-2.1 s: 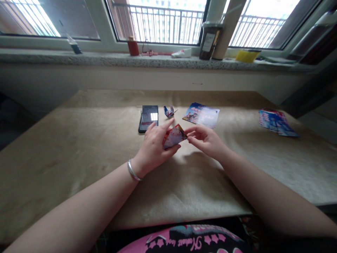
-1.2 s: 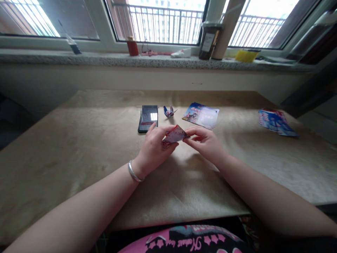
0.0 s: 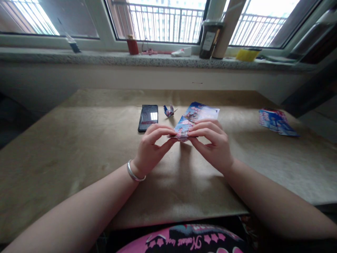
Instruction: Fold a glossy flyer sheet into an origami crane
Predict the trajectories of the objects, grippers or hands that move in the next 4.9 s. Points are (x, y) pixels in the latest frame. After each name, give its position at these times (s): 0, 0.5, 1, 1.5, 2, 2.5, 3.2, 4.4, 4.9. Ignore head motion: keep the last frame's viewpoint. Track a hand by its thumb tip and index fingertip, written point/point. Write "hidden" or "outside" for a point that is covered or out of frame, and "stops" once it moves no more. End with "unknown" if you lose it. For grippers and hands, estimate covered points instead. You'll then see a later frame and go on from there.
creased blue and red glossy flyer sheet: (183, 130) (185, 130) (186, 134) (185, 131) (186, 138) (187, 140) (186, 142) stops
left hand: (177, 139)/(177, 135) (176, 139)/(177, 138) (173, 140)/(175, 141) (179, 144)/(180, 145) (181, 145)/(179, 146) (180, 146)/(178, 148) (182, 147)/(178, 147) (180, 145)/(175, 149) (180, 144)/(175, 147)
right hand: (190, 139)/(187, 139) (192, 137)/(190, 138) (191, 138)/(189, 139) (187, 143)/(183, 145) (184, 144)/(182, 145) (184, 145)/(183, 146) (184, 145)/(182, 146) (187, 142)/(186, 144) (188, 142)/(186, 143)

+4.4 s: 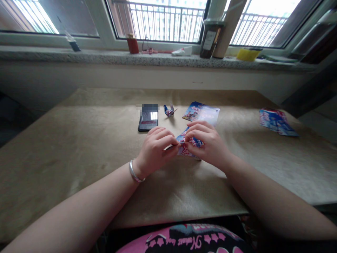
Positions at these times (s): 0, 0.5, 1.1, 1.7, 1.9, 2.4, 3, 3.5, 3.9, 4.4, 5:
creased blue and red glossy flyer sheet: (187, 144) (187, 144) (188, 138) (188, 125) (186, 123) (180, 132) (182, 132) (176, 137) (176, 140) stops
left hand: (180, 145)/(176, 149) (180, 144)/(176, 147) (174, 142)/(171, 146) (170, 132)/(173, 129) (168, 128)/(170, 128) (166, 133)/(167, 125) (172, 136)/(176, 133) (163, 130)/(167, 131) (170, 141)/(168, 142) (177, 154)/(182, 152) (179, 159)/(187, 154)
right hand: (187, 142)/(187, 144) (189, 142)/(187, 143) (192, 137)/(191, 139) (196, 134)/(195, 135) (194, 136)/(193, 137) (192, 134)/(190, 135) (190, 136)/(190, 136) (189, 146)/(188, 148) (189, 151)/(188, 153) (190, 149)/(190, 151) (189, 143)/(189, 144)

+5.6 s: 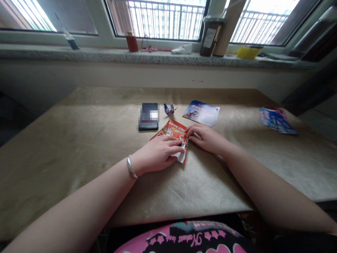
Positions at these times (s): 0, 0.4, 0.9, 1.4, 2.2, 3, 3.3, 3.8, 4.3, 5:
left hand: (176, 158)/(185, 152) (176, 158)/(187, 158) (178, 152)/(186, 156) (176, 153)/(184, 145) (176, 153)/(182, 144) (177, 154)/(179, 147) (178, 158)/(179, 144) (176, 153)/(177, 123) (178, 148)/(176, 116) (176, 140)/(177, 125)
right hand: (189, 137)/(187, 139) (191, 133)/(190, 133) (190, 130)/(191, 129) (188, 131)/(191, 131) (186, 134)/(187, 128) (187, 138)/(186, 135) (188, 137)/(186, 133) (187, 136)/(183, 131) (184, 139)/(183, 138) (183, 145)/(182, 138)

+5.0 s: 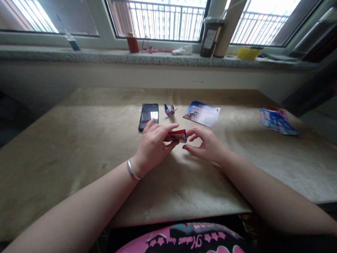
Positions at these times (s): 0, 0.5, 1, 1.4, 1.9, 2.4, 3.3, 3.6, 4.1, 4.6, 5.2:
creased blue and red glossy flyer sheet: (176, 136) (181, 129) (180, 129) (181, 130) (182, 131) (185, 135) (188, 140) (182, 139) (182, 141) (183, 143) (185, 143)
left hand: (177, 141)/(178, 126) (176, 138)/(179, 130) (178, 139)/(179, 137) (177, 139)/(180, 137) (177, 139)/(178, 138) (177, 140)/(179, 142) (179, 144)/(178, 146) (179, 144)/(179, 144) (180, 144)/(180, 146) (180, 147)/(179, 149) (179, 145)/(176, 149)
right hand: (184, 147)/(183, 139) (192, 134)/(191, 134) (191, 136)/(188, 137) (189, 137)/(187, 138) (189, 138)/(187, 138) (190, 139)/(190, 139) (187, 141)/(185, 141) (186, 144)/(184, 145) (186, 145)/(184, 147) (185, 146)/(183, 147) (191, 141)/(190, 144)

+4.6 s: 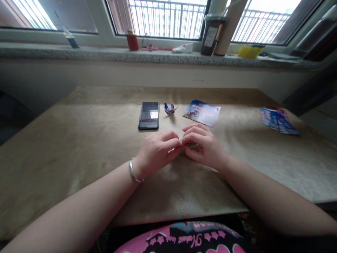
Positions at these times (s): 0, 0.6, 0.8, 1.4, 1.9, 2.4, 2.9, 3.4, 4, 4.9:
creased blue and red glossy flyer sheet: (183, 143) (186, 143) (185, 142) (185, 138) (184, 129) (178, 130) (182, 131) (179, 135) (179, 137) (179, 139)
left hand: (180, 147)/(179, 149) (179, 145)/(177, 149) (179, 144)/(176, 149) (177, 142)/(177, 142) (172, 131)/(171, 125) (167, 128)/(166, 124) (171, 136)/(176, 132) (170, 135)/(174, 135) (175, 144)/(174, 142) (175, 149)/(176, 153)
right hand: (186, 146)/(183, 147) (191, 142)/(190, 144) (193, 140)/(191, 143) (194, 139)/(192, 141) (196, 134)/(194, 137) (189, 139)/(188, 141) (190, 136)/(188, 136) (189, 144)/(187, 145) (189, 152)/(186, 150) (191, 150)/(186, 148)

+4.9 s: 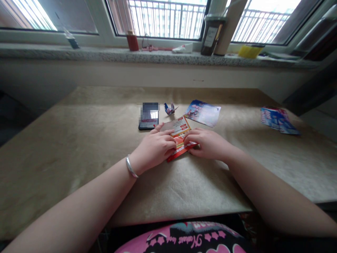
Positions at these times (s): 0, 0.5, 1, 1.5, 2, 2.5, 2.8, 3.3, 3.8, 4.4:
left hand: (175, 148)/(176, 152) (175, 149)/(180, 150) (176, 152)/(183, 148) (179, 152)/(184, 148) (177, 153)/(186, 150) (182, 161)/(191, 154) (180, 168)/(190, 154) (180, 167)/(189, 151) (180, 166)/(187, 149) (181, 162)/(178, 138)
right hand: (191, 149)/(186, 147) (189, 144)/(188, 146) (188, 140)/(187, 141) (188, 135)/(187, 136) (191, 132)/(189, 131) (192, 128)/(190, 128) (192, 127)/(191, 128) (192, 128)/(190, 123) (192, 130)/(196, 134) (192, 136)/(195, 136)

